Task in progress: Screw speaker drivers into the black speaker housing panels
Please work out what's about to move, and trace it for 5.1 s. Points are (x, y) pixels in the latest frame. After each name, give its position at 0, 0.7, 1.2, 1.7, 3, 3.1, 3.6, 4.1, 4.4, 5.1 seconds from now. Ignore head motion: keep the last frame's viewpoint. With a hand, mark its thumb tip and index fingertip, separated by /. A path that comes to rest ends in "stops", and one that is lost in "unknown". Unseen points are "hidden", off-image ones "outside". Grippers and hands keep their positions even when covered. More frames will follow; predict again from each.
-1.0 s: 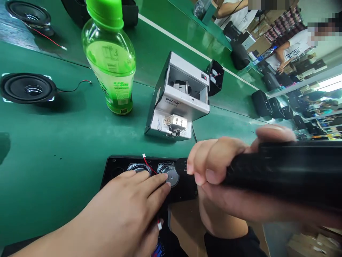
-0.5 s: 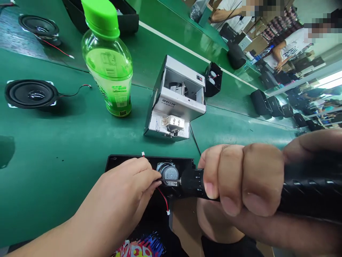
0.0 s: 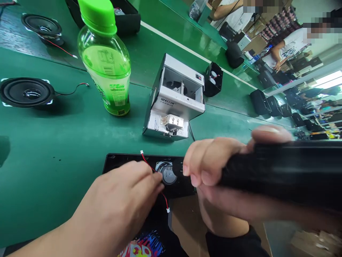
black electric screwdriver: (278, 171) (232, 153) (249, 157) (265, 161) hidden hidden hidden outside outside hidden
left hand: (159, 183)/(163, 180) (164, 197)/(164, 189) (135, 178)/(143, 178) (134, 177)/(141, 179) (135, 180)/(142, 172) (135, 180)/(144, 171) (139, 179)/(144, 173) (140, 180)/(144, 174) (141, 180)/(144, 173) (131, 180)/(144, 169)

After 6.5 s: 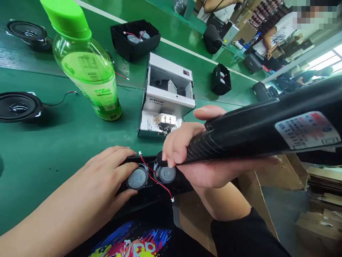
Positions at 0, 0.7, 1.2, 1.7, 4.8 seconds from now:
black electric screwdriver: (256, 130) (227, 131) (220, 133) (209, 151) hidden
black speaker housing panel: (152, 178) (147, 179) (148, 179) (146, 177) (146, 182)
left hand: (130, 182)/(138, 173) (132, 181)/(138, 174) (133, 186)/(139, 176) (134, 191)/(141, 173) unknown

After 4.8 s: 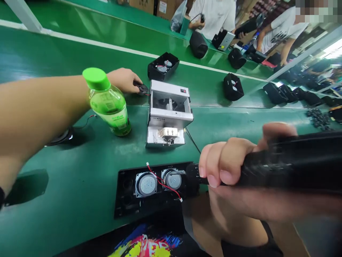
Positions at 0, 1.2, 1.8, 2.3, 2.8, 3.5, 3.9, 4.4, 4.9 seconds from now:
black electric screwdriver: (278, 164) (212, 219) (207, 227) (199, 235) (211, 240) (235, 250) (244, 122) (215, 130) (148, 148)
black speaker housing panel: (157, 188) (157, 188) (158, 186) (158, 185) (159, 185) (156, 187) (156, 187) (163, 183) (157, 182)

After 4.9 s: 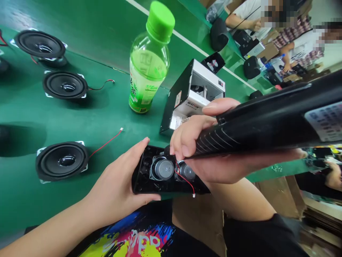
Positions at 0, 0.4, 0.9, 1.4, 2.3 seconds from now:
black electric screwdriver: (262, 123) (246, 128) (264, 131) (266, 151) hidden
left hand: (160, 196)/(148, 139) (160, 196)/(149, 139) (160, 193)/(149, 138) (158, 193)/(148, 140) (153, 188)/(148, 140)

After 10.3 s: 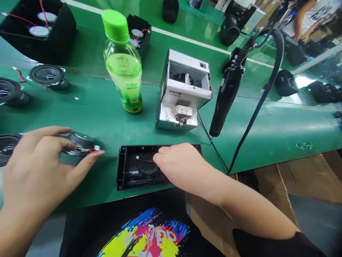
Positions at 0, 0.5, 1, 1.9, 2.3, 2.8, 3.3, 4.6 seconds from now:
black electric screwdriver: (227, 94) (227, 94) (227, 94) (227, 94) (227, 94) (232, 103) hidden (278, 86)
black speaker housing panel: (155, 166) (155, 166) (155, 166) (155, 166) (155, 166) (154, 159) (148, 162) (138, 166)
round speaker driver with wire: hidden (173, 160) (172, 159) (172, 160) (173, 159) (166, 154) (168, 156) (166, 157)
round speaker driver with wire: hidden hidden (146, 167) (151, 160) (153, 159) (143, 159) hidden hidden
right hand: (163, 162)/(162, 168) (178, 161)/(177, 163) (178, 164)/(176, 162) (178, 166)/(176, 164) (178, 170)/(177, 164) (222, 104)/(222, 96) unknown

